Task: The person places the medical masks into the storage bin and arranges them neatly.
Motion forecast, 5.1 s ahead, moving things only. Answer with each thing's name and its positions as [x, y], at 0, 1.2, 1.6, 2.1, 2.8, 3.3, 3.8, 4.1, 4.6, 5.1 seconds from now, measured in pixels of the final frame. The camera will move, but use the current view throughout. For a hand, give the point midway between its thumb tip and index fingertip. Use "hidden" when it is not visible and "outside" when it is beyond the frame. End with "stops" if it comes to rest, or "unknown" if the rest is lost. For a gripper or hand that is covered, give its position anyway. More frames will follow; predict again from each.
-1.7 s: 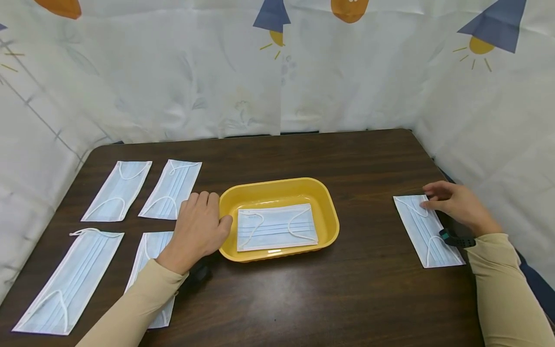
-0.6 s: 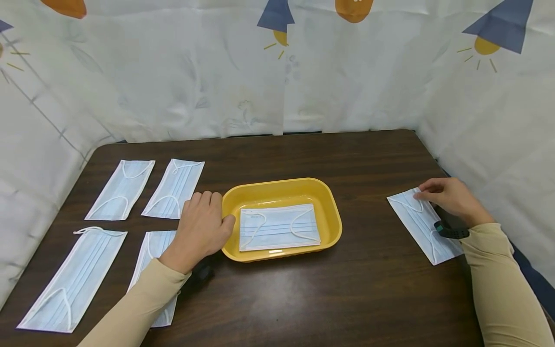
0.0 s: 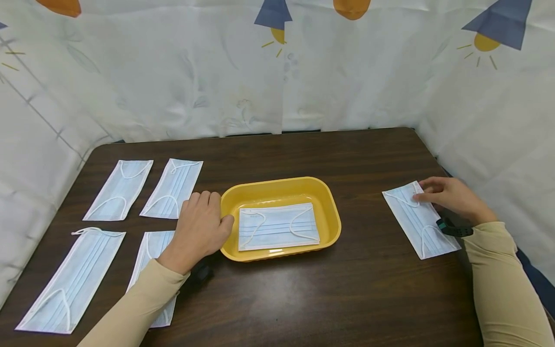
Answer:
light blue medical mask: [421, 219] [415, 208] [412, 203] [415, 200] [407, 196] [399, 187] [389, 182] [382, 179] [370, 170] [362, 163]
right hand: [411, 192] [411, 199] [413, 194] [414, 188] [409, 186] [398, 178] [387, 170] [380, 166] [370, 157] [362, 150]

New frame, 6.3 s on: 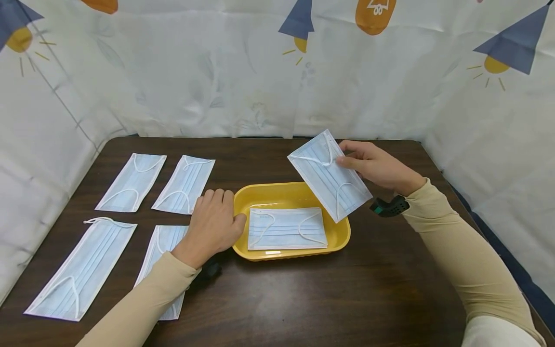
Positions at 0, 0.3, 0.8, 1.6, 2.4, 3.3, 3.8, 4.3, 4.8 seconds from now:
light blue medical mask: [330, 175] [318, 183] [305, 197] [291, 220] [287, 227] stops
right hand: [326, 160] [314, 170] [296, 184] [274, 208] [266, 215] [281, 197] [302, 189] [321, 183] [323, 191]

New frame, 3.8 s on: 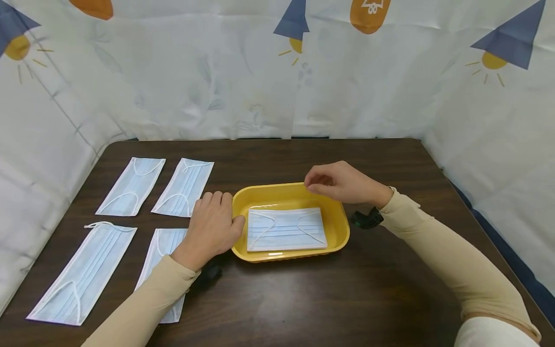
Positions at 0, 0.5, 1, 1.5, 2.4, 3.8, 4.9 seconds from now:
left hand: [222, 214] [221, 213] [221, 213] [223, 212] [225, 211] [223, 210] [214, 197]
right hand: [300, 190] [319, 183] [321, 191] [319, 193] [327, 202] stops

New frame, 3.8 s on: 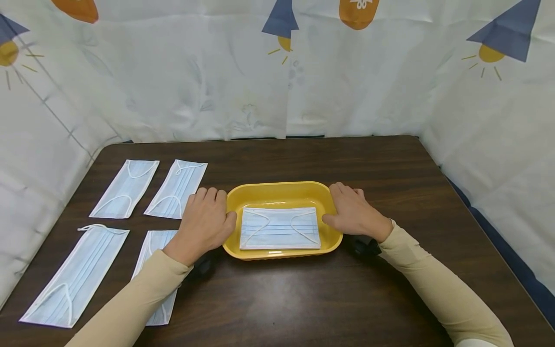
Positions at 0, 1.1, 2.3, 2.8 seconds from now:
left hand: [213, 211] [204, 198] [159, 180] [149, 174]

